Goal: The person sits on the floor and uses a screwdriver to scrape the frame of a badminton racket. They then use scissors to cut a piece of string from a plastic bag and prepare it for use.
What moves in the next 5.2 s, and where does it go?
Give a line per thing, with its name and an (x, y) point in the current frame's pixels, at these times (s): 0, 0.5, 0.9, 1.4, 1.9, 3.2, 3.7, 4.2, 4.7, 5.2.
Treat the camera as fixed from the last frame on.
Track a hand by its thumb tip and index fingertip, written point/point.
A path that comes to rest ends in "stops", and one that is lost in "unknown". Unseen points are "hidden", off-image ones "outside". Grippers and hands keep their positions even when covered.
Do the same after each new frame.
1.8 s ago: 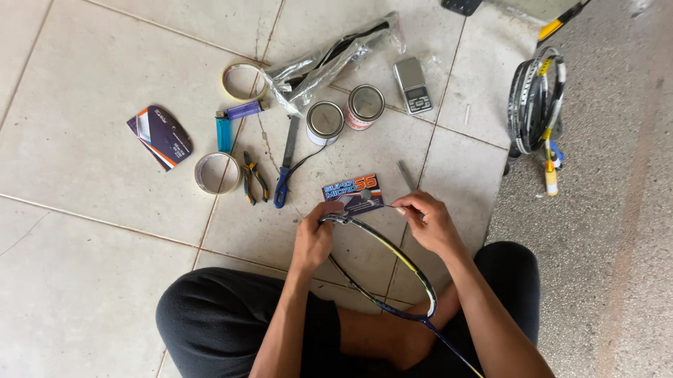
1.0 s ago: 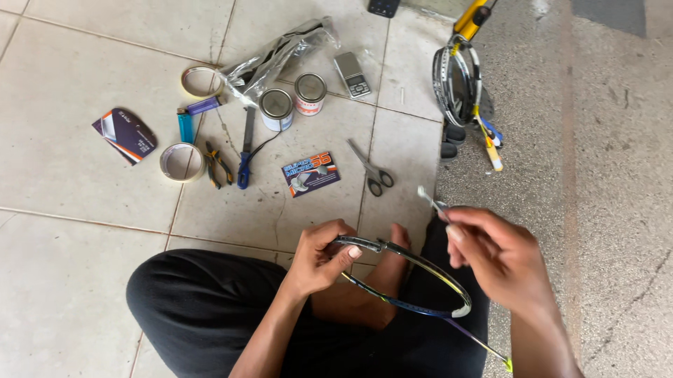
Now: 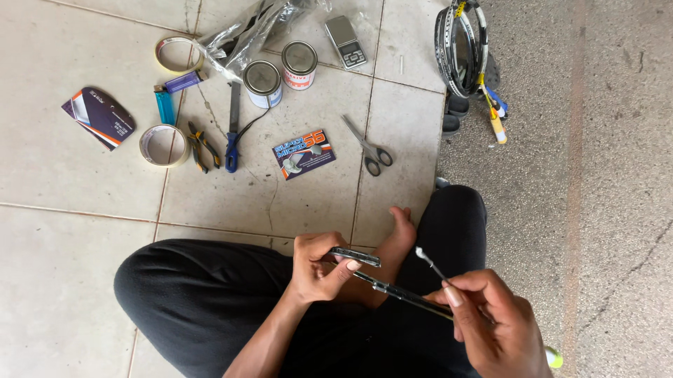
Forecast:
broken badminton racket with neon grip: (405, 295) (413, 302) (418, 297) (417, 304) stops
clear-handled screwdriver: (463, 297) (469, 286) (533, 266) (486, 285) (480, 303) (469, 305) (475, 301) (478, 306) (473, 318) (482, 303)
left hand: (361, 260)/(343, 266) (373, 288)/(341, 282) (368, 272)/(339, 271) (372, 285)/(344, 280) (373, 282)/(342, 283) (378, 287)/(341, 286) (374, 287)/(341, 286) (377, 287)/(342, 286) (381, 292)/(353, 290) (377, 290)/(343, 289)
right hand: (451, 295)/(446, 294) (458, 285)/(449, 278) (502, 273)/(512, 242) (483, 289)/(482, 271) (474, 296)/(478, 310) (450, 303)/(462, 305) (474, 299)/(480, 308) (470, 302)/(479, 311) (454, 314)/(467, 317) (480, 304)/(490, 308)

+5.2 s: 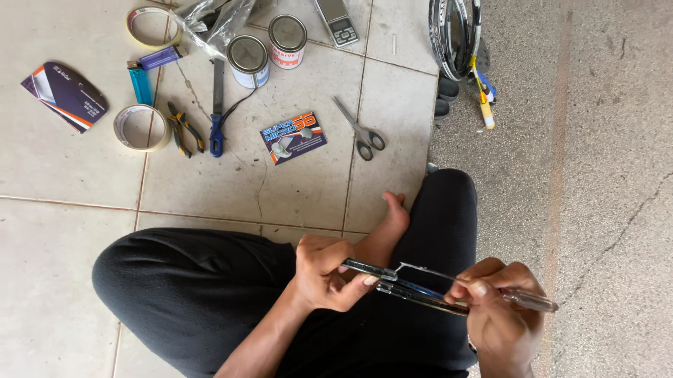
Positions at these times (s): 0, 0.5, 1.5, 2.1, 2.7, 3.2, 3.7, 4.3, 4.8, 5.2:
clear-handled screwdriver: (478, 286) (475, 291) (472, 292) (471, 294) (469, 294) (476, 290) (473, 291) (467, 293) (460, 311) (475, 289)
right hand: (476, 286)/(487, 290) (469, 287)/(475, 298) (468, 290)/(474, 297) (463, 291)/(469, 297) (452, 286)/(458, 298) (472, 289)/(481, 291) (465, 294)/(477, 294) (447, 295)/(466, 292) (431, 313)/(455, 319) (467, 292)/(481, 289)

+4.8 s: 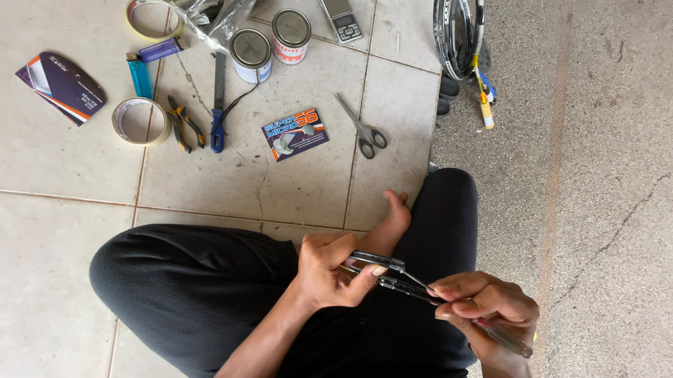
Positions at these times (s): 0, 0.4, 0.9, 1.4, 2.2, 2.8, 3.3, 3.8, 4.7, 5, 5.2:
clear-handled screwdriver: (466, 311) (480, 289) (479, 291) (477, 290) (468, 284) (483, 287) (477, 291) (469, 292) (476, 290) (472, 294) (475, 287)
right hand: (437, 313)/(461, 319) (472, 292)/(486, 289) (469, 291)/(480, 291) (466, 291)/(479, 289) (449, 281)/(467, 284) (476, 286)/(487, 284) (459, 291)/(475, 291) (443, 291)/(466, 293) (463, 290)/(479, 291) (455, 295)/(474, 295) (464, 287)/(482, 291)

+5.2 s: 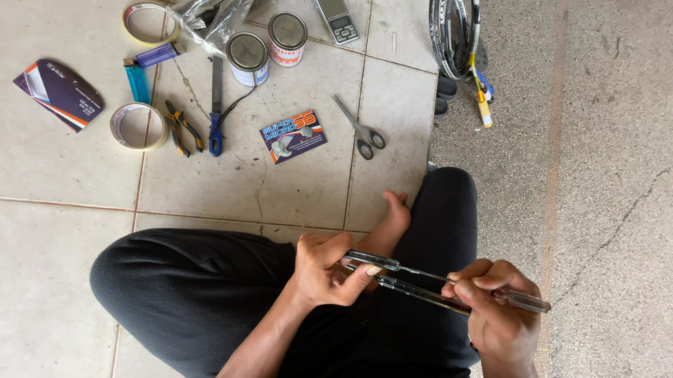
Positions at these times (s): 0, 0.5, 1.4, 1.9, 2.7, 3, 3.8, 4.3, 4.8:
broken badminton racket with neon grip: (410, 289) (412, 291) (412, 293) (411, 294) (410, 288) (412, 288) (412, 291) (410, 274) (409, 266)
clear-handled screwdriver: (474, 287) (475, 288) (472, 283) (470, 297) (480, 301) (477, 296) (473, 273) (499, 274) (497, 252)
left hand: (377, 264)/(338, 267) (378, 266)/(341, 267) (376, 267)/(340, 268) (380, 271)/(343, 272) (375, 263)/(339, 268) (377, 265)/(338, 269) (377, 274)/(339, 272) (374, 258)/(339, 265) (369, 249)/(334, 258)
right hand: (464, 287)/(481, 290) (465, 289)/(479, 290) (465, 283)/(477, 287) (440, 293)/(464, 299) (470, 303)/(484, 305) (461, 298)/(478, 297) (461, 269)/(455, 272) (489, 273)/(477, 258) (546, 272)/(487, 252)

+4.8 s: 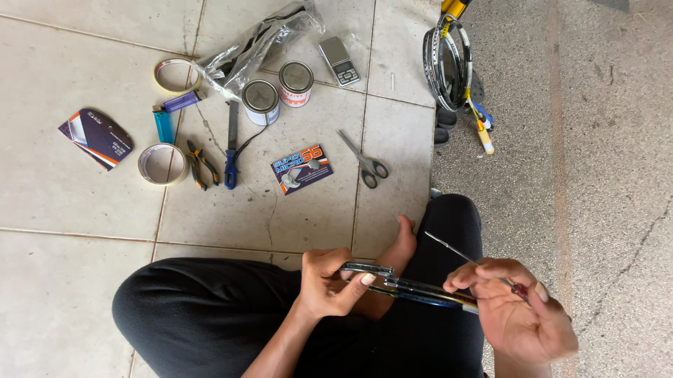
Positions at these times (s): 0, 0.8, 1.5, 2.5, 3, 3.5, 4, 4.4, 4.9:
broken badminton racket with neon grip: (412, 290) (475, 198) (437, 170) stops
clear-handled screwdriver: (492, 273) (532, 169) (476, 155) (343, 186) (343, 192) (343, 192) (343, 192) (344, 192) (353, 187)
purple card with rounded edge: (97, 138) (97, 138) (97, 138) (97, 138) (97, 138) (95, 129) (100, 112) (107, 95) (202, 117)
left hand: (372, 273)/(340, 283) (447, 181)/(430, 204) (410, 144)/(415, 160) (182, 113)/(215, 140) (188, 68)/(193, 60) (156, 140)/(81, 151) (137, 136)/(88, 133) (120, 127)/(108, 126) (205, 147)/(200, 142)
right hand: (538, 291)/(481, 273) (517, 164)/(532, 148) (480, 160)/(484, 151) (341, 176)/(343, 173) (358, 182)/(364, 176) (360, 180)/(363, 176) (361, 179)/(362, 175) (340, 188)/(345, 180) (351, 184)/(345, 177)

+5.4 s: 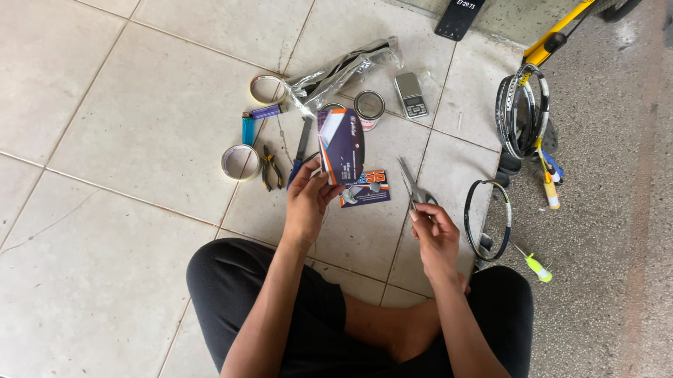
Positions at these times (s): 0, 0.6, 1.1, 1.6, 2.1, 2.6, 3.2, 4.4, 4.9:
clear-handled screwdriver: (417, 215) (418, 218) (402, 224) (405, 220) (413, 215) (408, 216) (400, 224) (395, 228) (407, 216)
purple card with rounded edge: (341, 145) (374, 174) (374, 174) (378, 181) (379, 186) (373, 194) (374, 201) (369, 192) (373, 201)
left hand: (325, 175)/(329, 161) (348, 196)/(360, 175) (351, 200)/(364, 178) (357, 209)/(368, 186) (356, 215)/(370, 191) (357, 225)/(370, 192) (354, 230)/(370, 198) (353, 231)/(368, 199) (355, 237)/(369, 207)
right hand: (413, 215)/(416, 208) (414, 218)/(417, 215) (399, 222)/(395, 215) (410, 218)/(397, 217) (412, 212)/(402, 210) (405, 212)/(403, 210) (398, 216)/(389, 236) (393, 220)/(401, 239) (405, 208)/(410, 231)

